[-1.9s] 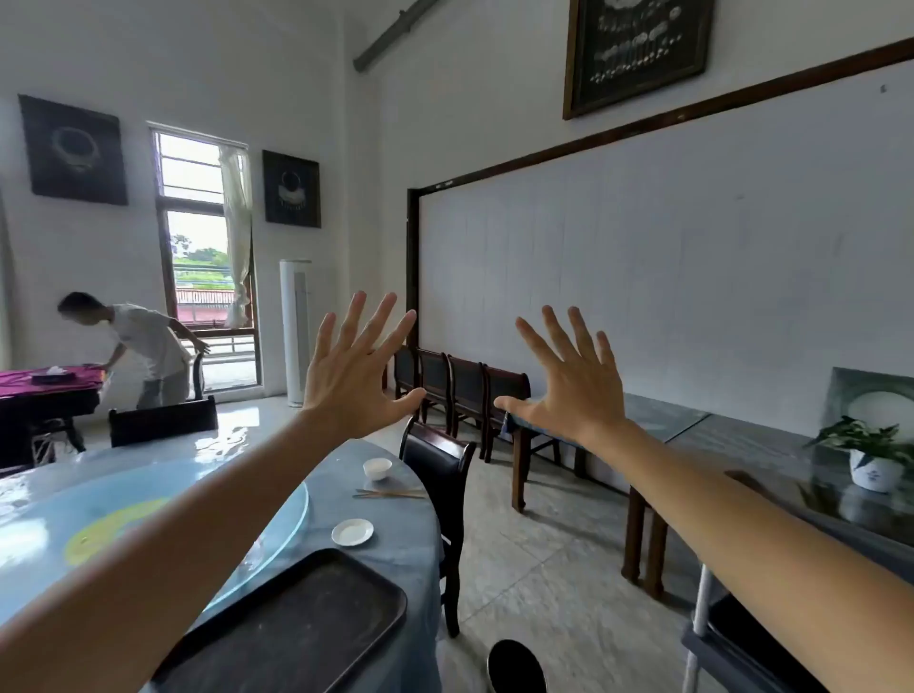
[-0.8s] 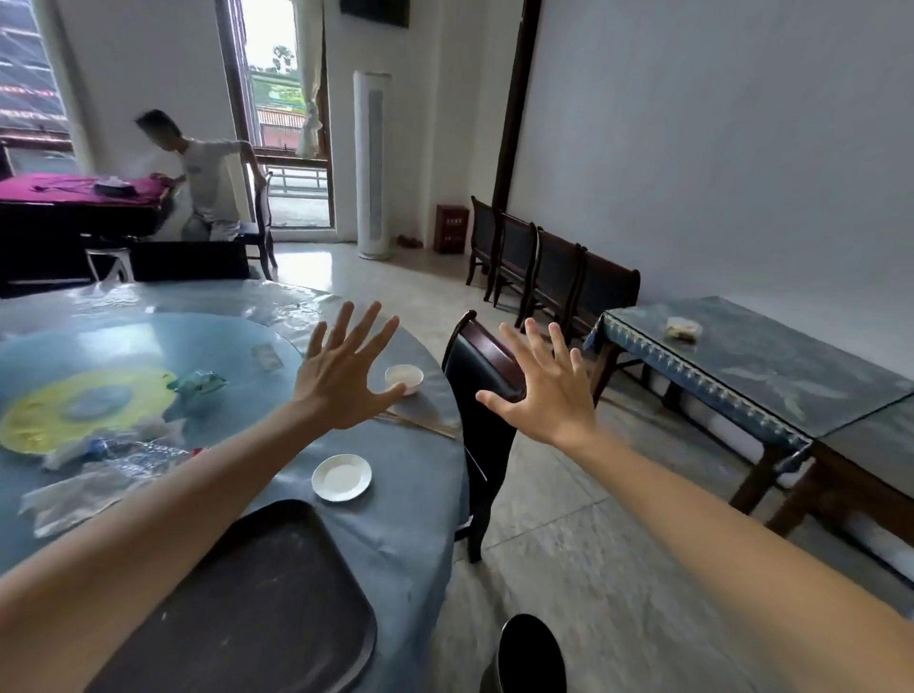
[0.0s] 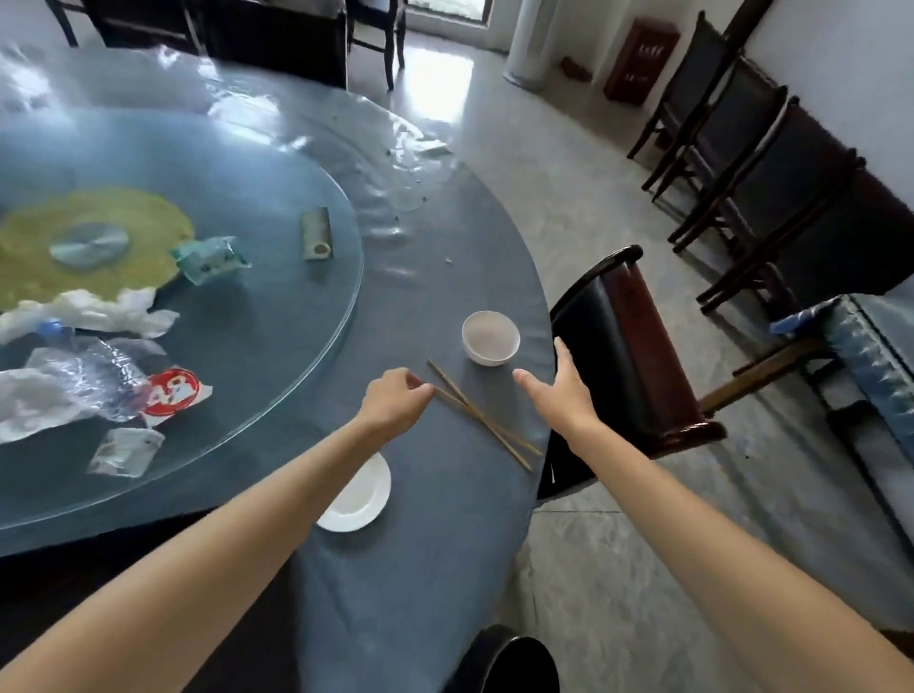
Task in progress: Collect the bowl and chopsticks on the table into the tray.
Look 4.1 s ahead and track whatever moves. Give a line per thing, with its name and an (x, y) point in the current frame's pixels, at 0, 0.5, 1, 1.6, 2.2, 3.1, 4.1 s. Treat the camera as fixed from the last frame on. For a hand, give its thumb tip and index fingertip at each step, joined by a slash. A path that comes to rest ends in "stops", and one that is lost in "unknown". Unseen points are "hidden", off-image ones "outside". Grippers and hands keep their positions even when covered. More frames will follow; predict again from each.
white bowl: (490, 337) (490, 337) (491, 336) (451, 363) (123, 645) outside hidden
wooden chopsticks: (484, 419) (480, 417) (472, 428) (411, 439) outside hidden hidden
left hand: (426, 391)/(426, 395) (467, 376)/(437, 388) (461, 389)/(454, 391) (393, 402)/(404, 401) outside unknown
right hand: (513, 370)/(557, 338) (512, 343)/(512, 343) (509, 348)/(510, 339) (474, 380)/(472, 363) (175, 670)/(167, 627) outside unknown

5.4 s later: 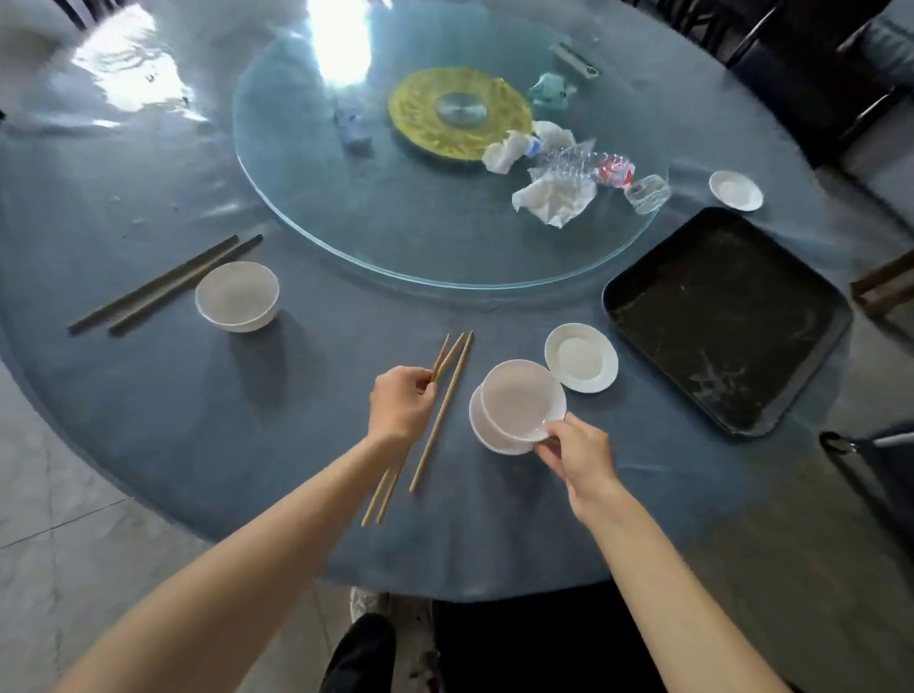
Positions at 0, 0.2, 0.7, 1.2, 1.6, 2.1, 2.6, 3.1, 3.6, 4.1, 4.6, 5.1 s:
white bowl: (523, 400) (513, 405) (511, 412) (508, 413) (497, 447) (399, 423) (233, 282) (233, 279) (237, 282) (250, 304) (290, 379) outside
white bowl: (493, 426) (493, 426) (502, 424) (502, 425) (495, 453) (399, 429) (240, 294) hidden hidden hidden hidden hidden
wooden chopsticks: (401, 436) (409, 421) (427, 411) (414, 430) (395, 441) (239, 419) (114, 291) (161, 275) (185, 272) (201, 278) (214, 293) (193, 621)
wooden chopsticks: (437, 412) (437, 412) (436, 414) (415, 432) (395, 442) (242, 418) (120, 294) hidden hidden hidden hidden hidden
wooden chopsticks: (169, 284) (169, 284) (169, 284) (169, 284) (169, 284) (169, 284) (169, 284) (194, 272) (192, 277) (207, 282) hidden hidden
left hand: (428, 387)/(430, 400) (426, 381)/(425, 399) (448, 397)/(427, 385) (421, 423)/(413, 406) (402, 425)/(401, 425) (250, 388)/(262, 396) (136, 268)/(127, 274) (166, 267)/(162, 277) (182, 282)/(175, 274) (190, 296)/(182, 285) (198, 303)/(199, 300) (288, 563)/(236, 597)
right hand: (547, 431)/(536, 412) (538, 440)/(525, 424) (525, 438)/(527, 426) (518, 442)/(527, 428) (511, 476)/(524, 454) (425, 459)/(428, 427) (259, 310)/(275, 285) (246, 298)/(269, 283) (246, 298)/(270, 292) (246, 332)/(273, 310) (281, 418)/(312, 389) outside

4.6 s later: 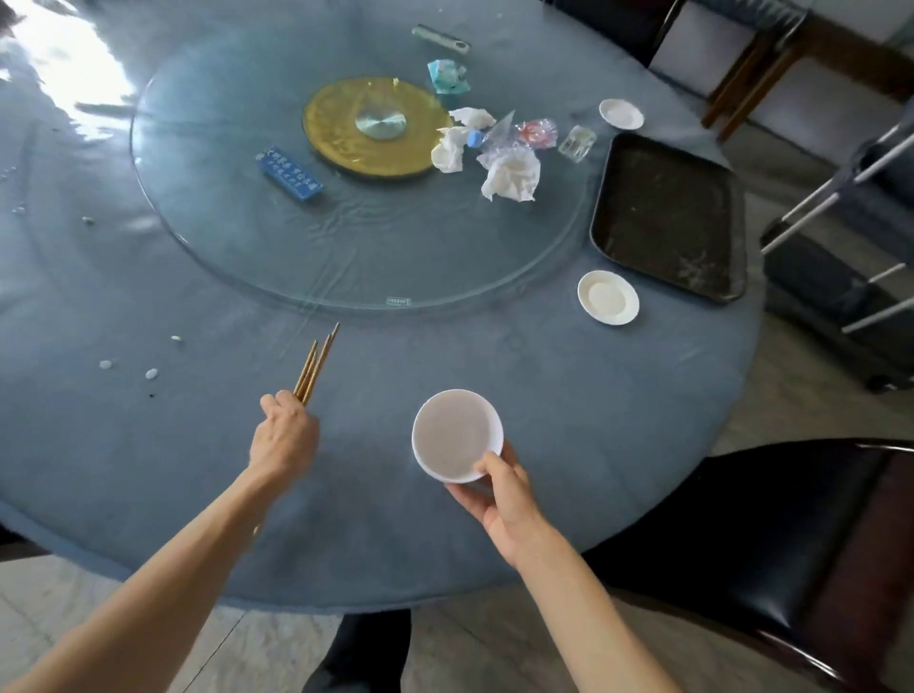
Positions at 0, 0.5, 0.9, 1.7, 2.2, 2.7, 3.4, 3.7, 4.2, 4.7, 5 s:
white bowl: (457, 436) (741, 629) outside outside outside (891, 248) (659, 211) (647, 219) stops
wooden chopsticks: (300, 403) (601, 655) outside outside outside outside (729, 243) (713, 218) (736, 144) (706, 174) (701, 151)
left hand: (292, 419)/(289, 417) (626, 556)/(615, 601) outside outside outside (867, 269)/(898, 290) (677, 228)/(699, 239) (683, 206)/(699, 221) (731, 141)/(750, 146) (695, 197)/(689, 203) (704, 167)/(701, 174)
right hand: (477, 470)/(476, 433) (750, 677)/(737, 619) outside outside outside (905, 261)/(879, 255) (675, 215)/(653, 209) (664, 221)/(637, 215) (720, 128)/(715, 139) (732, 173)/(716, 171) (705, 158)/(703, 161)

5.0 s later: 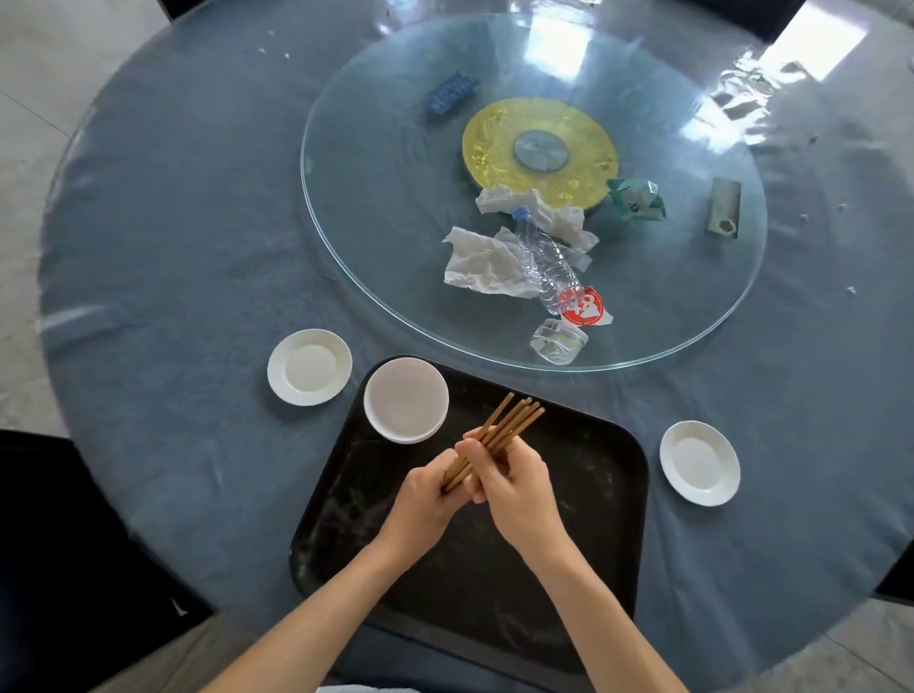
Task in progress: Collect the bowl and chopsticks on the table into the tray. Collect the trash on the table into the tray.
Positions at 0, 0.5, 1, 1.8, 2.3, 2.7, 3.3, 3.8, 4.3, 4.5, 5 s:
wooden chopsticks: (487, 443) (463, 463) (453, 473) (465, 446) stops
small white plate: (310, 367) (310, 367) (310, 367) (310, 367) (310, 367) (311, 363) (483, 342) (700, 437) (687, 456) (687, 456) (648, 445)
small white plate: (700, 463) (700, 463) (700, 463) (700, 463) (700, 463) (700, 463) (700, 463) (700, 463) (700, 463) (700, 463) (676, 456)
left hand: (485, 475)/(481, 481) (458, 501)/(451, 487) (446, 504)/(430, 469) (388, 463)/(388, 442) (260, 374)/(262, 367) (266, 376)/(267, 361) (435, 328)/(439, 315) (670, 416)/(682, 410) (679, 433)/(686, 429) (683, 432)/(687, 427) (629, 430)/(633, 418)
right hand: (469, 445)/(464, 442) (446, 467)/(454, 468) (452, 485)/(467, 466) (479, 430)/(474, 422) (352, 329)/(342, 343) (355, 348)/(329, 349) (537, 339)/(531, 325) (759, 470)/(756, 454) (746, 490)/(743, 470) (743, 485)/(743, 471) (725, 462)/(724, 450)

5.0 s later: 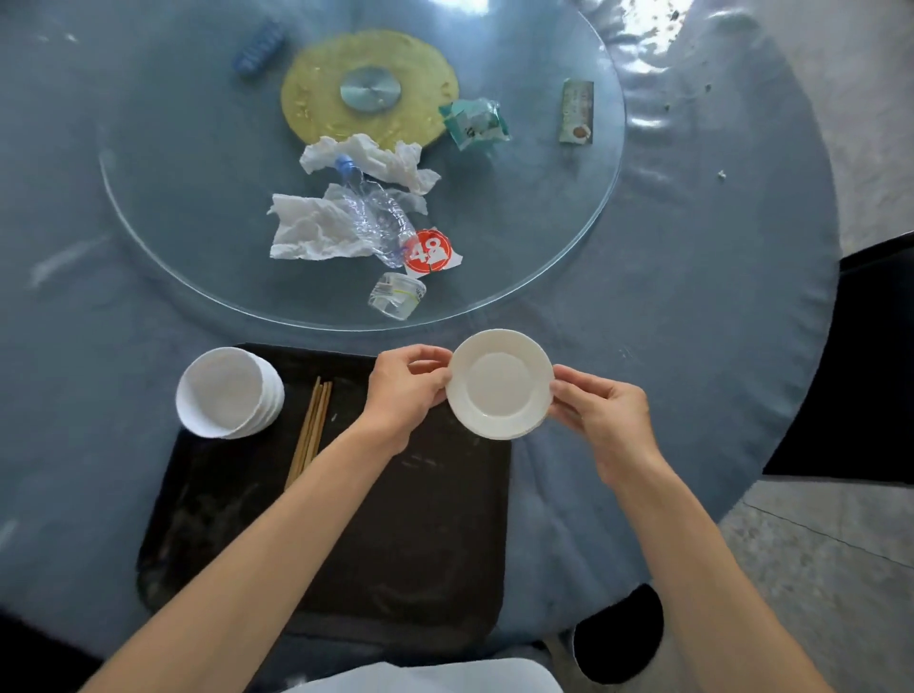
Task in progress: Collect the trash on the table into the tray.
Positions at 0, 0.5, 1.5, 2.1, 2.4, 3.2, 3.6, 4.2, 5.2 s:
small white plate: (500, 383) (293, 493) (227, 518) stops
small white plate: (500, 391) (273, 506) hidden hidden hidden hidden hidden hidden hidden
large crumpled white tissue: (316, 227) (316, 227) (316, 227) (332, 223) (332, 223) (351, 362) (376, 416) (370, 404) (370, 404)
small crumpled white tissue: (408, 167) (408, 167) (408, 167) (408, 167) (400, 163) (422, 329) (437, 413) (456, 415) (456, 415)
long crumpled white tissue: (340, 154) (340, 154) (340, 154) (340, 154) (340, 154) (340, 154) (340, 154) (368, 162) (333, 164)
teal plastic wrapper: (474, 123) (474, 123) (474, 123) (474, 123) (474, 123) (474, 123) (474, 123) (474, 123) (454, 147)
left hand: (451, 375)/(454, 361) (219, 510)/(217, 494) (98, 399)/(125, 419) (337, 231)/(329, 197) (326, 230)/(326, 225) (331, 363)/(349, 345) (361, 426)/(388, 400) (330, 139)/(349, 112) (296, 154)/(299, 144)
right hand: (552, 386)/(551, 373) (322, 470)/(322, 459) (266, 413)/(245, 422) (399, 160)/(408, 144) (392, 165)/(398, 157) (419, 351)/(418, 324) (437, 442)/(432, 410) (465, 156)/(483, 123) (470, 184)/(477, 158)

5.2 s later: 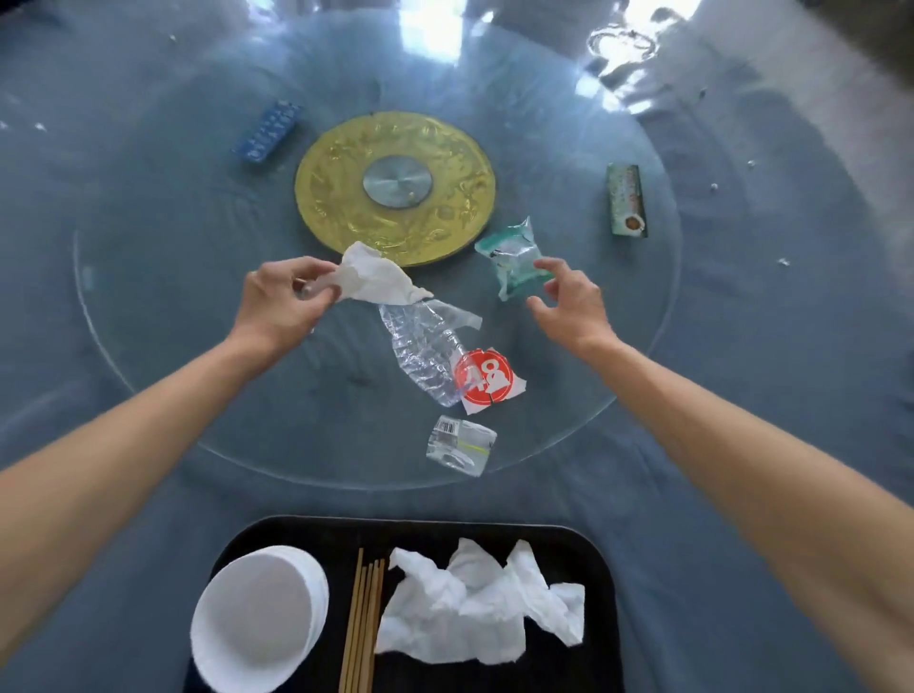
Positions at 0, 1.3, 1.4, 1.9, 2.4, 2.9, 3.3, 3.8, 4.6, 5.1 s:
long crumpled white tissue: (368, 277) (513, 651) (515, 658) (496, 661) stops
teal plastic wrapper: (513, 257) (519, 265) (519, 265) (519, 265) (491, 245) (482, 301) (522, 332) (547, 655) outside outside
clear wrapper with barcode: (461, 444) (461, 444) (461, 444) (461, 444) (447, 440) (405, 451) (392, 490) (414, 675) outside outside
crushed clear plastic bottle: (426, 350) (426, 350) (426, 350) (426, 350) (426, 350) (426, 350) (426, 350) (426, 350) (426, 350) (407, 338)
clear plastic strip: (456, 316) (456, 316) (456, 316) (456, 316) (456, 316) (449, 321) (473, 334) (506, 579) outside outside
left hand: (338, 286)/(340, 271) (483, 684)/(491, 662) (481, 686)/(490, 662) (485, 478)/(497, 406) (460, 448)/(459, 438) (422, 450)/(423, 439) (415, 493)/(416, 484) (441, 674)/(441, 640) (399, 478)/(375, 428) (396, 374)/(385, 371)
right hand: (533, 300)/(538, 267) (558, 680)/(553, 676) (554, 687)/(551, 680) (536, 351)/(564, 311) (449, 259)/(463, 238) (465, 335)/(459, 301) (517, 353)/(508, 343) (567, 625)/(555, 615) (509, 484)/(508, 452) (426, 368)/(446, 361)

